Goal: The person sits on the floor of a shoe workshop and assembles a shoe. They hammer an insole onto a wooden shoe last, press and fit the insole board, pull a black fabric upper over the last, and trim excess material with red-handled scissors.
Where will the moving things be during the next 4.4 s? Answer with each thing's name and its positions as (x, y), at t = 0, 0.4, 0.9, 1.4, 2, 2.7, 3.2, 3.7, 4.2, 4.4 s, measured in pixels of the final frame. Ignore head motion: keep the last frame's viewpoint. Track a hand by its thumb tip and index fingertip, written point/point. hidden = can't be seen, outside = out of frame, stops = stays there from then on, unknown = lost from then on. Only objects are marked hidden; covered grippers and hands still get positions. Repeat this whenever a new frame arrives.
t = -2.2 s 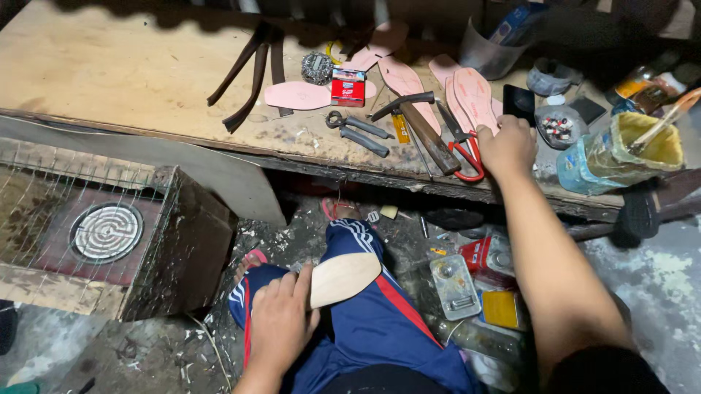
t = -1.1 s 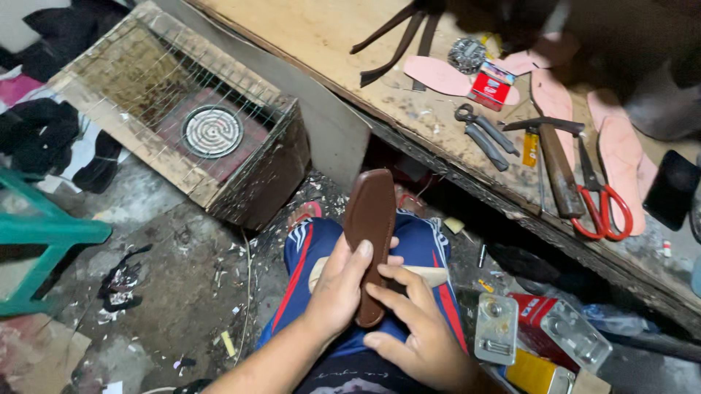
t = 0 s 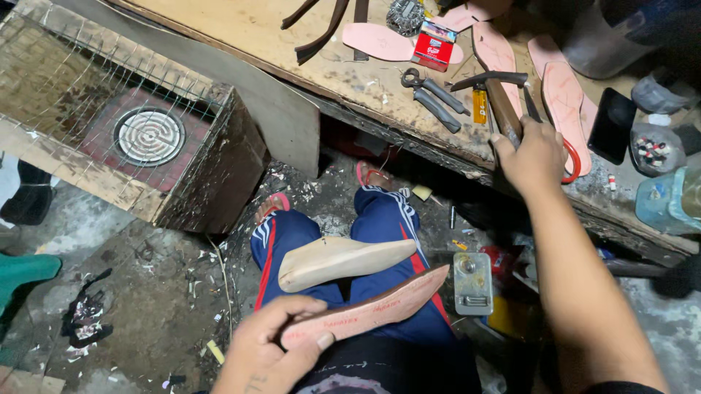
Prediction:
wooden shoe last: (342, 260) (342, 260) (342, 260) (342, 260) (342, 260) (342, 260) (342, 260) (309, 263) (269, 277) (240, 278)
pink insole with brown backing: (367, 312) (264, 303) (297, 272) (296, 273) (288, 259) (246, 268) (346, 303) (399, 251) (344, 240) (328, 241)
wooden-handled hammer: (501, 107) (524, 118) (400, 241) (402, 278) (432, 269) (546, 127) (553, 144) stops
left hand: (321, 342)/(321, 308) (239, 267)/(254, 246) (292, 285)/(303, 270) (285, 289)/(293, 270) (284, 277)/(265, 223) (175, 266)/(161, 239) (319, 289)/(323, 267) (303, 278)/(298, 242) (296, 271)/(283, 227) (289, 272)/(280, 231)
right hand: (496, 141)/(523, 121) (512, 160)/(509, 152) (405, 287)/(398, 230) (398, 308)/(389, 261) (397, 311)/(396, 269) (545, 150)/(566, 125) (386, 342)/(355, 315) (399, 260)/(398, 228) (331, 264)/(325, 225) (314, 267)/(305, 228)

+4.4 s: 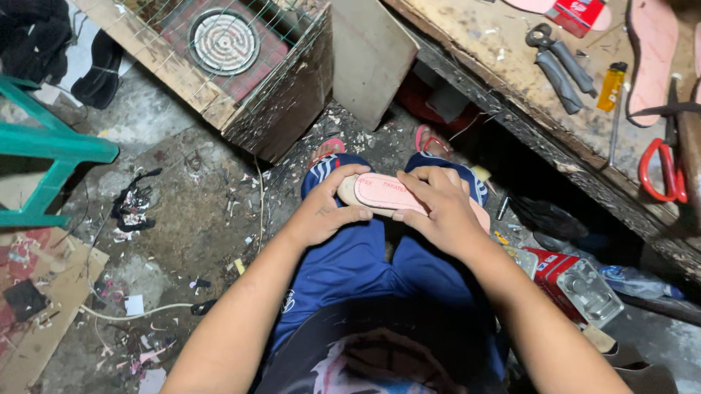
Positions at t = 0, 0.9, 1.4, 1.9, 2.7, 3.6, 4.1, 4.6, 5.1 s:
wooden shoe last: (378, 208) (385, 211) (384, 201) (386, 194) (405, 214) (388, 211) (386, 207) (399, 189) (394, 186)
pink insole with brown backing: (407, 196) (393, 197) (387, 190) (391, 185) (412, 197) (396, 196) (394, 191) (406, 171) (401, 165)
left hand: (369, 217)/(367, 172) (365, 194)/(363, 178) (326, 193)/(335, 175) (327, 196)/(334, 175) (369, 189)/(366, 175) (371, 211)/(369, 176) (369, 210)/(369, 173) (369, 190)/(368, 153) (366, 185)/(363, 149)
right hand: (399, 219)/(399, 176) (379, 218)/(381, 175) (467, 198)/(471, 180) (459, 193)/(469, 178) (472, 206)/(492, 175) (398, 214)/(397, 183) (391, 208)/(390, 175) outside outside

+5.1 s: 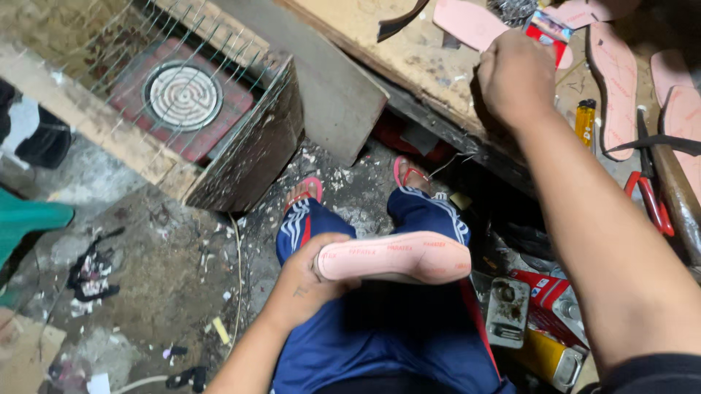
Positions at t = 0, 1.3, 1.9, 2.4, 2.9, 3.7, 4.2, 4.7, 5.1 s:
wooden shoe last: (389, 279) (303, 312) (379, 319) (315, 322) (400, 313) (384, 328) (389, 326) (349, 325) (386, 324)
pink insole with brown backing: (394, 258) (396, 313) (396, 309) (417, 318) (423, 303) (387, 308) (393, 310) (390, 298) (391, 302)
wooden-handled hammer: (675, 188) (675, 188) (675, 188) (675, 188) (675, 188) (678, 204) (383, 332) (393, 361) (352, 352)
left hand: (356, 286)/(348, 241) (331, 333)/(326, 285) (335, 327)/(332, 282) (343, 340)/(342, 295) (349, 329)/(348, 280) (346, 334)/(342, 284) (348, 330)/(344, 284) (347, 330)/(340, 286) (344, 324)/(340, 284)
right hand: (486, 53)/(494, 58) (308, 318)/(306, 315) (299, 332)/(301, 326) (307, 343)/(314, 329) (323, 325)/(326, 315) (633, 245)/(666, 238) (400, 382)/(404, 343) outside/(378, 369) outside/(364, 364)

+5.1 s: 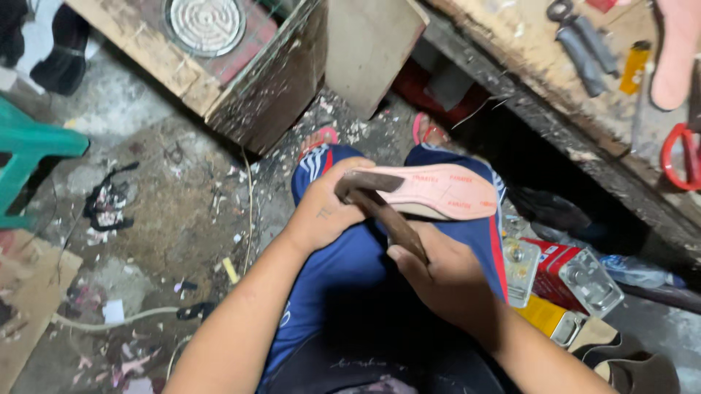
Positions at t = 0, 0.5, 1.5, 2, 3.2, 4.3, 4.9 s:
wooden shoe last: (414, 209) (431, 207) (503, 331) (509, 374) (405, 209) (423, 173) (414, 200)
pink insole with brown backing: (422, 188) (443, 186) (516, 229) (521, 272) (456, 201) (461, 163) (452, 190)
wooden-handled hammer: (386, 217) (642, 156) outside stops
left hand: (374, 206)/(372, 170) (399, 209)/(390, 168) (453, 266)/(526, 307) outside/(527, 358) (503, 250)/(520, 207) (511, 206)/(529, 171) (508, 223)/(522, 199)
right hand: (402, 257)/(396, 230) (643, 197)/(686, 178) (570, 294)/(588, 238) (564, 344)/(582, 257) (510, 243)/(521, 216) outside (538, 201)/(539, 193)

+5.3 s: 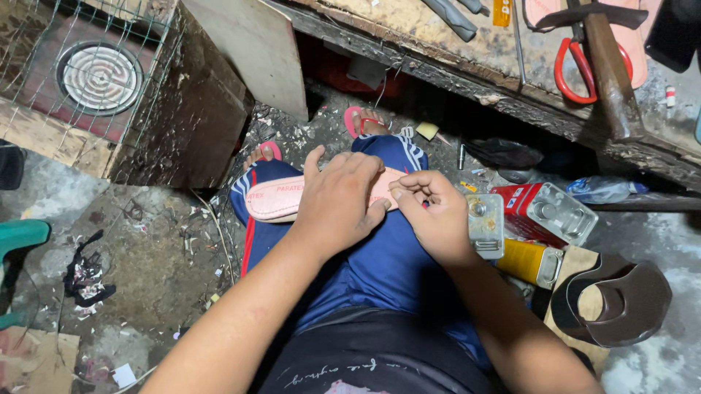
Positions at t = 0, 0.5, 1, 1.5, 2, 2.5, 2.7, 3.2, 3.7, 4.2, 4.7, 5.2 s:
wooden shoe last: (287, 217) (286, 215) (289, 214) (287, 212) (289, 213) (287, 214) (287, 215) (286, 215) (287, 215) (286, 217) (366, 202) (289, 276)
pink insole with brown backing: (318, 196) (315, 193) (320, 193) (321, 192) (323, 192) (323, 193) (324, 193) (326, 193) (326, 192) (327, 194) (351, 184) (334, 193)
wooden-handled hammer: (606, 66) (606, 66) (606, 66) (599, 48) (447, 209) (439, 213) (442, 214) (442, 213) (458, 223) (437, 211) (577, 114) (610, 73)
left hand: (384, 206)/(378, 174) (378, 200)/(373, 175) (379, 190)/(378, 183) (379, 189)/(375, 185) (381, 193)/(376, 190) (382, 196)/(376, 187) (384, 219)/(373, 186) (387, 221)/(369, 188) (385, 219)/(368, 190) (383, 219)/(368, 186) (373, 225)/(377, 163) (261, 252)/(317, 211)
right hand: (397, 192)/(401, 182) (391, 187)/(396, 180) (404, 194)/(395, 180) (591, 77)/(623, 48) (441, 232)/(449, 188) (433, 234)/(445, 188) (435, 238)/(448, 190) (438, 237)/(447, 193) (435, 236)/(439, 203) (433, 233)/(434, 190) (560, 156)/(597, 118) (590, 106)/(630, 75)

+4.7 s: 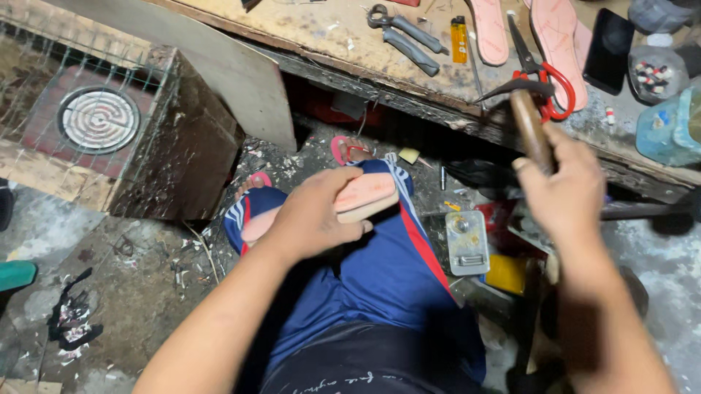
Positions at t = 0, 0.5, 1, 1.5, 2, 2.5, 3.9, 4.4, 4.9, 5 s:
wooden shoe last: (356, 213) (290, 280) (310, 292) (349, 233) (304, 245) outside (34, 90) (15, 145) (17, 286) (98, 271)
pink insole with brown backing: (342, 198) (327, 205) (308, 213) (192, 229) (99, 241) (22, 252) hidden hidden hidden hidden
wooden-handled hammer: (530, 129) (557, 93) (551, 100) stops
left hand: (363, 234)/(363, 179) (265, 257)/(312, 221) (298, 277)/(331, 225) (275, 268)/(305, 256) (227, 292)/(250, 271) outside (12, 122)/(29, 116) outside/(10, 161) (24, 313)/(42, 283) (77, 312)/(93, 277)
right hand: (522, 165)/(548, 132) (544, 123)/(573, 96) (404, 230)/(397, 197) (385, 187)/(380, 178) (364, 199)/(351, 195) (403, 175)/(409, 171) (355, 140)/(359, 138) (351, 140)/(355, 133) (360, 176)/(364, 166) (353, 189)/(357, 175)

